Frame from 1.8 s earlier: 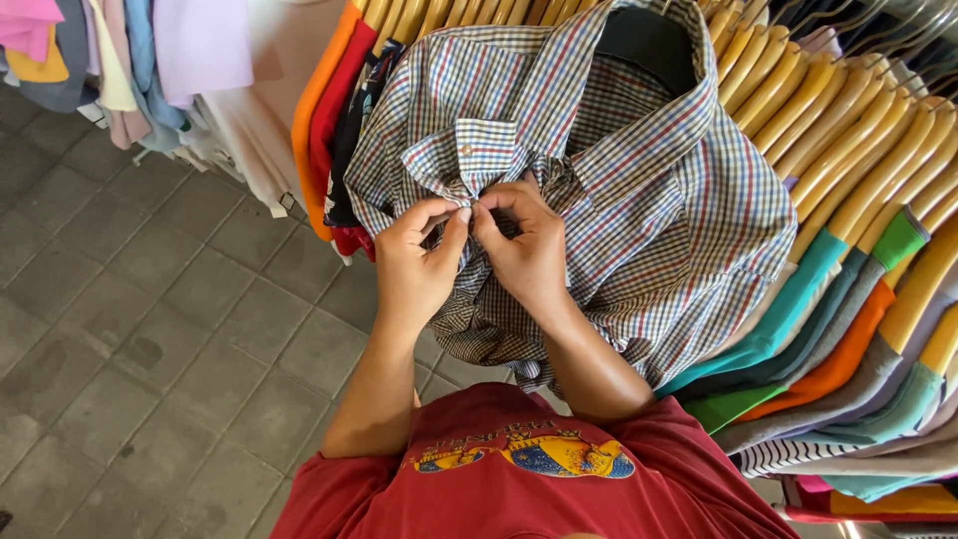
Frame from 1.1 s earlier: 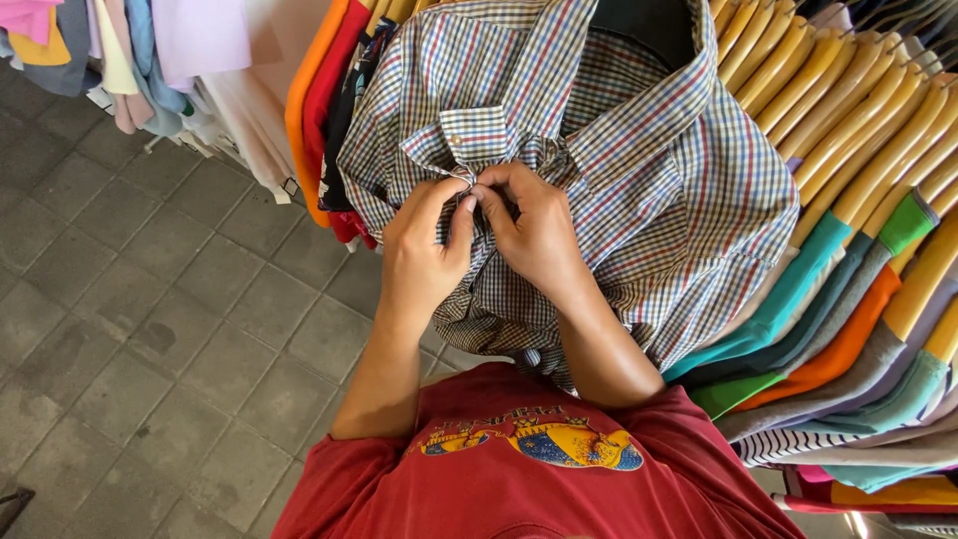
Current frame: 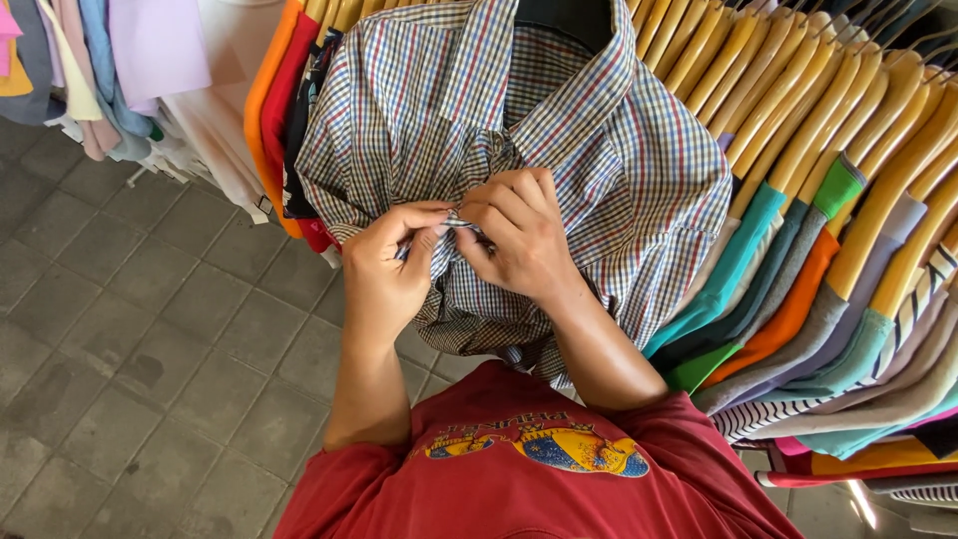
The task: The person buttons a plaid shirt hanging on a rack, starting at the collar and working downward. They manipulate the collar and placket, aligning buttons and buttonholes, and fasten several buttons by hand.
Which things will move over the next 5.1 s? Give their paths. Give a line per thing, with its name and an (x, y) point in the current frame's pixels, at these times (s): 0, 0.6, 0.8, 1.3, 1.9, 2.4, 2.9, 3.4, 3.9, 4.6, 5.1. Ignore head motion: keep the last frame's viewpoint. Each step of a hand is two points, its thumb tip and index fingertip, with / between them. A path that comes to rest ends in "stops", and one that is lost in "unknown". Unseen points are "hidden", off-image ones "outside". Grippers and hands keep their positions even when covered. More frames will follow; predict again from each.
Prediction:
plaid button-up shirt: (512, 177) (512, 176) (511, 177) (513, 178) (504, 172) (493, 158) (481, 161) (477, 161) (467, 153) (471, 160) (460, 160)
left hand: (435, 216)/(446, 213) (447, 212)/(444, 206) (445, 209)/(448, 206) (439, 200)/(450, 207) (436, 196)/(450, 196) (418, 152)/(429, 163) (414, 135)/(419, 143) (406, 150)/(413, 149) (401, 148)/(397, 153) (392, 172)/(381, 171) (382, 193)/(393, 148)
right hand: (456, 217)/(459, 218) (457, 219)/(455, 204) (460, 213)/(459, 202) (469, 217)/(463, 204) (448, 235)/(459, 210) (435, 160)/(433, 151) (421, 148)/(423, 148) (422, 153)/(417, 147) (391, 158)/(384, 147) (437, 161)/(448, 143) (395, 146)/(414, 148)

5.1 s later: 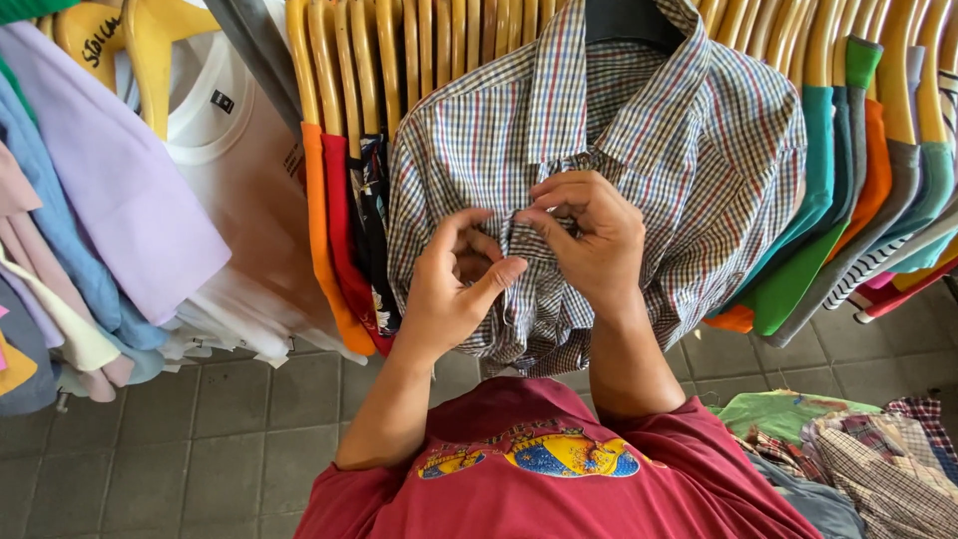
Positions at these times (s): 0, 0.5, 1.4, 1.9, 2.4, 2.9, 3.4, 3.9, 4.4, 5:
left hand: (517, 260)/(486, 216) (537, 200)/(528, 192) (532, 191)/(527, 191) (538, 194)/(533, 189) (548, 197)/(544, 196) (540, 193)/(544, 187) (548, 188)/(553, 175) (548, 203)/(549, 195) (541, 202)/(545, 182) (530, 192)/(543, 181)
right hand: (518, 210)/(540, 203) outside/(722, 162) (588, 208)/(602, 170) (571, 193)/(576, 183) (560, 195)/(571, 210) (557, 210)/(580, 187) (556, 191)/(577, 171) (554, 200)/(573, 188) (553, 196)/(571, 185) (560, 193)/(576, 172)

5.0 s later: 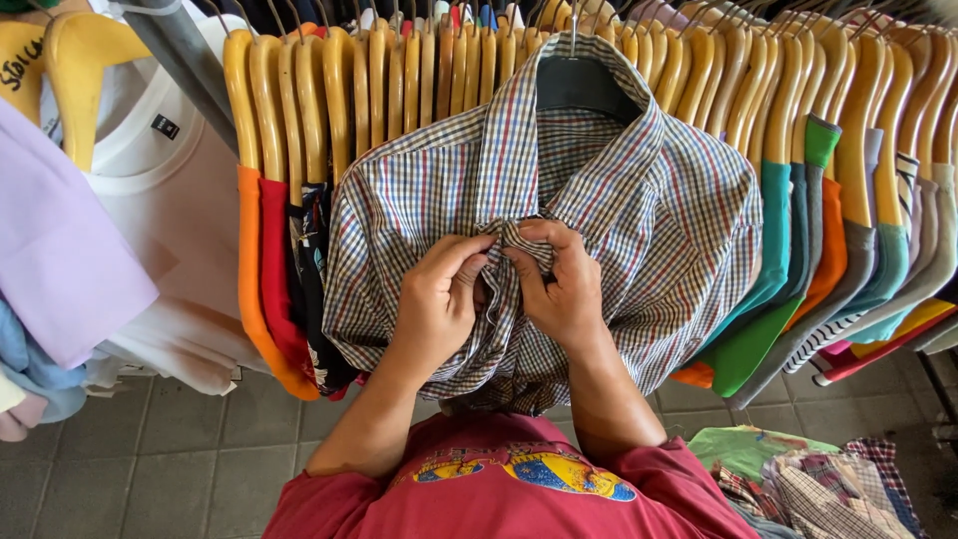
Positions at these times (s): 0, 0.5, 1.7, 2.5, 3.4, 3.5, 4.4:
plaid button-up shirt: (539, 240) (543, 238) (545, 235) (527, 240) (517, 241) (518, 238) (514, 247)
left hand: (481, 250)/(495, 238) (485, 248)/(498, 247) (510, 270)/(519, 235) (489, 280)/(514, 277) (501, 320)/(512, 318) (496, 318)/(509, 308) (466, 297)/(476, 284)
right hand: (517, 247)/(533, 229) (504, 258)/(514, 239) (523, 242)/(519, 241) (523, 278)/(526, 280) (516, 323)/(515, 316) (514, 318)/(517, 308) (491, 293)/(506, 278)

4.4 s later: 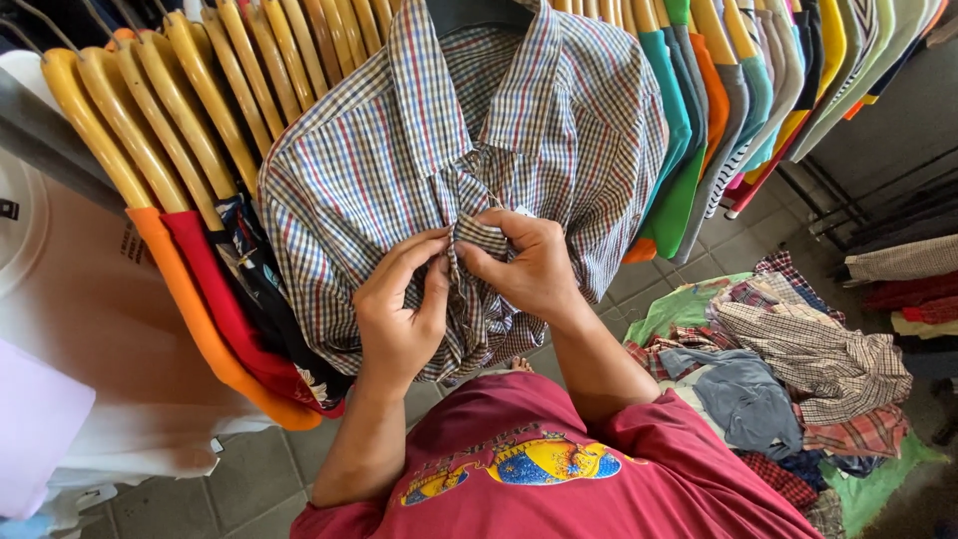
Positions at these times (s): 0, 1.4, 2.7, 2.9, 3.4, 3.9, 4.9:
plaid button-up shirt: (467, 192) (480, 185) (506, 169) (512, 167) (510, 163) (498, 170) (471, 168)
left hand: (443, 256)/(449, 239) (466, 236)/(471, 231) (496, 228)/(492, 209) (478, 231)/(481, 212) (472, 235)/(476, 220) (466, 221)/(475, 210) (476, 211)/(472, 183)
right hand: (461, 246)/(468, 227) (476, 223)/(467, 214) (504, 214)/(494, 215) (496, 222)/(488, 210) (486, 221)/(480, 218) (478, 215)/(478, 207) (478, 214)/(485, 214)

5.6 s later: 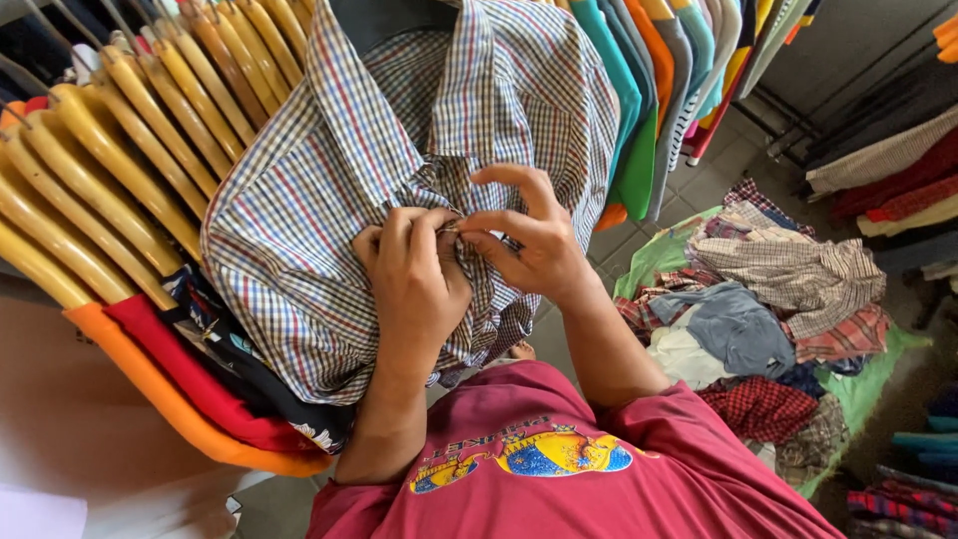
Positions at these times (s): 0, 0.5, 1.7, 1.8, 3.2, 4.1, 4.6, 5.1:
plaid button-up shirt: (416, 187) (424, 189) (421, 251) (411, 242) (575, 407) (596, 283) (580, 244) (534, 218)
left hand: (437, 225)/(452, 220) (491, 252)/(498, 249) (596, 282)/(555, 266) (596, 275)/(573, 269) (619, 477)/(604, 468) (788, 394)/(706, 376) (680, 353)/(698, 322) (635, 281)/(612, 296)
right hand: (467, 227)/(463, 224) (494, 263)/(497, 234) (563, 239)/(568, 215) (566, 249)/(569, 229) (680, 453)/(682, 422) (680, 292)/(695, 289) (641, 296)/(652, 246) (597, 228)/(594, 196)

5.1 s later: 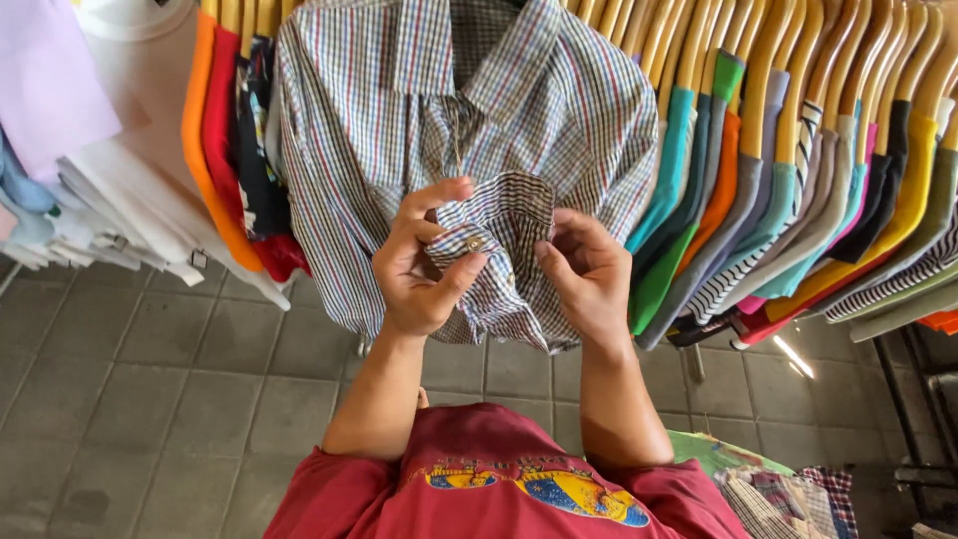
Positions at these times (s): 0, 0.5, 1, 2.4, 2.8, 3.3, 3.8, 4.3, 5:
plaid button-up shirt: (467, 165) (444, 118) (434, 99) (449, 114) (444, 111) stops
left hand: (480, 252)/(458, 253) (438, 116)/(440, 111) (422, 101)/(428, 102) (422, 121)/(414, 117) (427, 123)/(427, 121) (421, 123)/(423, 128) (422, 119)/(426, 120) (427, 128)/(428, 120) (409, 120)/(416, 134)
right hand: (537, 247)/(554, 219) (475, 151)/(496, 139) (436, 105)/(439, 87) (455, 132)/(470, 118) (452, 135)/(465, 128) (437, 134)/(449, 130) (434, 126)/(424, 122) (432, 130)/(433, 113) (417, 134)/(428, 121)

